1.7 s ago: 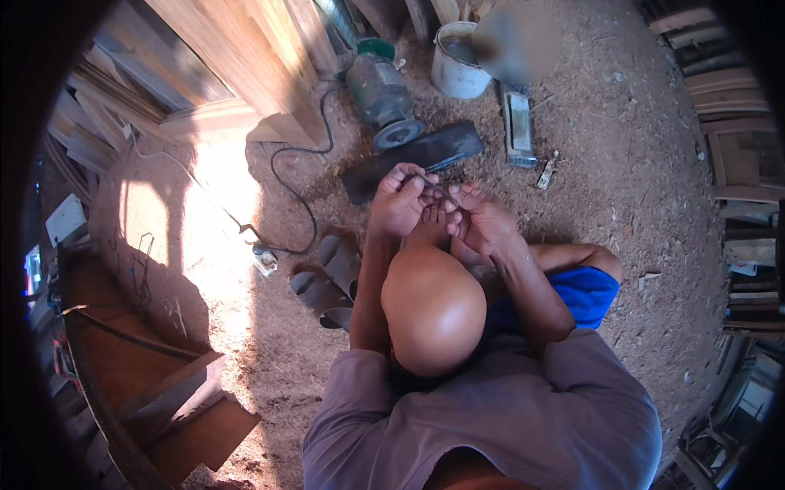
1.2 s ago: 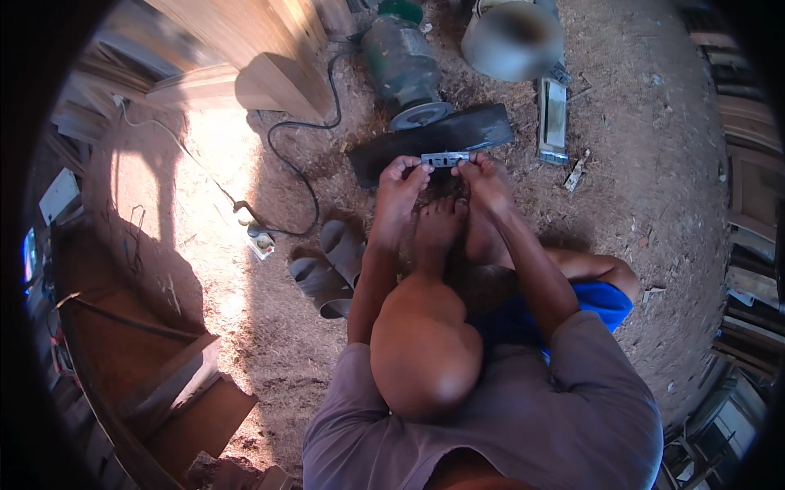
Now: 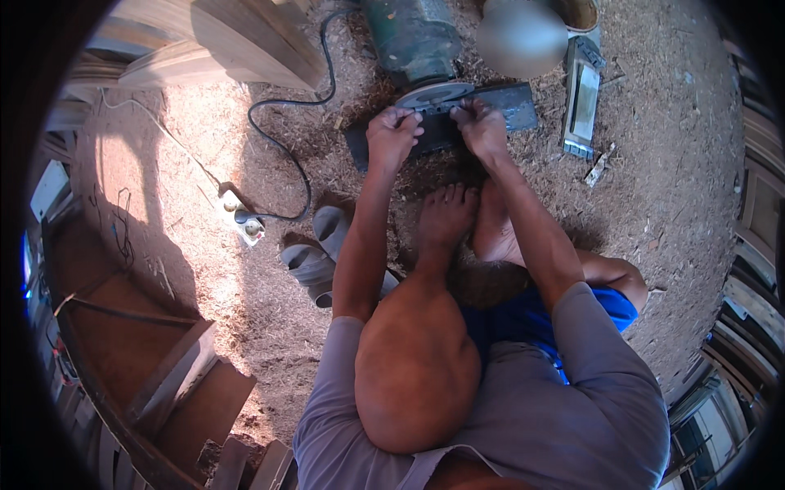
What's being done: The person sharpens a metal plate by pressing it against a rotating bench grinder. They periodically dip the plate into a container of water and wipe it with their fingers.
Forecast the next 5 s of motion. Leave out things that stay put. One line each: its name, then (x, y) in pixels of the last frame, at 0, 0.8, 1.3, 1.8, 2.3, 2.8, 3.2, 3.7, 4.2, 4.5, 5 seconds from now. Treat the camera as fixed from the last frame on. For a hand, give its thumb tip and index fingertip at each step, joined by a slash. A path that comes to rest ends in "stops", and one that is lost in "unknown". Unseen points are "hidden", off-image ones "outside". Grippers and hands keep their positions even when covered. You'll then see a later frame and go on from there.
small slotted metal plate: (437, 108) (436, 108) (431, 109) (434, 109) (430, 109) (434, 160) (434, 163) (438, 173) (442, 171) stops
left hand: (417, 115)/(416, 115) (415, 113)/(415, 112) (410, 112)/(412, 113) (416, 111)/(415, 113) (410, 114)/(409, 113) (403, 148)/(410, 135) (406, 146)/(416, 138) (428, 159)/(432, 151) (434, 158)/(437, 158) (433, 157)/(436, 158) (430, 155)/(428, 156)
right hand: (454, 110)/(461, 107) (451, 110)/(460, 103) (447, 110)/(461, 106) (452, 110)/(461, 104) (449, 113)/(455, 108) (457, 169)/(453, 162) (451, 172)/(447, 171) (456, 180)/(451, 190) (459, 170)/(450, 187) (458, 167)/(449, 184) (460, 164)/(449, 178)

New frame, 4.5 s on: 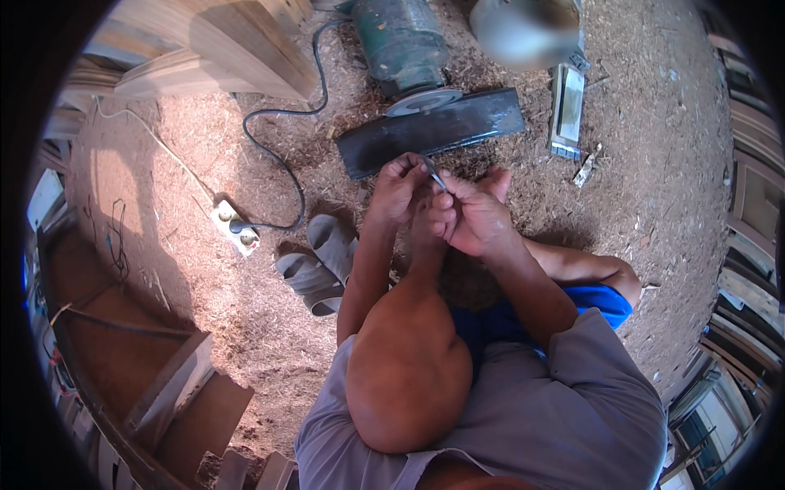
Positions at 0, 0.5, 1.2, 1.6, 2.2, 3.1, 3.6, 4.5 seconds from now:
small slotted metal plate: (435, 176) (437, 177) (542, 59) hidden hidden (456, 120) (443, 148) (428, 117)
left hand: (424, 164)/(427, 164) (421, 162)/(420, 163) (439, 181)/(447, 175) (434, 203)/(441, 200) (420, 213)/(425, 196) (438, 166)/(432, 150) (413, 150)/(417, 154) (411, 126)/(410, 125)
right hand: (448, 172)/(440, 188) (450, 168)/(440, 182) (553, 46)/(545, 49) (552, 6)/(558, 5) (529, 0)/(530, 1) (463, 121)/(465, 117) (450, 154)/(452, 148) (443, 120)/(445, 118)

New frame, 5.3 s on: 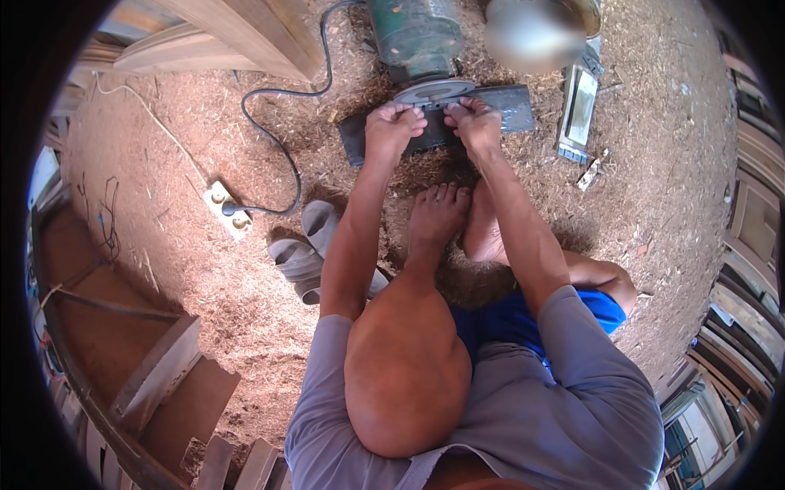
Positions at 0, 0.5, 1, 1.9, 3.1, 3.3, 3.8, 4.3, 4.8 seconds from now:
small slotted metal plate: (435, 105) (430, 106) (430, 107) (430, 107) (418, 112) (414, 113) (413, 109) stops
left hand: (417, 109)/(417, 109) (411, 108)/(411, 109) (414, 107)/(414, 108) (411, 107)/(411, 108) (399, 118)/(399, 117) (394, 120)/(395, 119) (393, 115)/(393, 115) (392, 115)/(394, 114) (388, 116)/(387, 116)
right hand: (449, 106)/(454, 103) (445, 108)/(451, 105) (448, 106)/(452, 105) (446, 107)/(451, 106) (437, 113)/(440, 109) (437, 113)/(435, 111) (433, 108)/(429, 109) (433, 107)/(428, 108) (427, 107)/(424, 111)

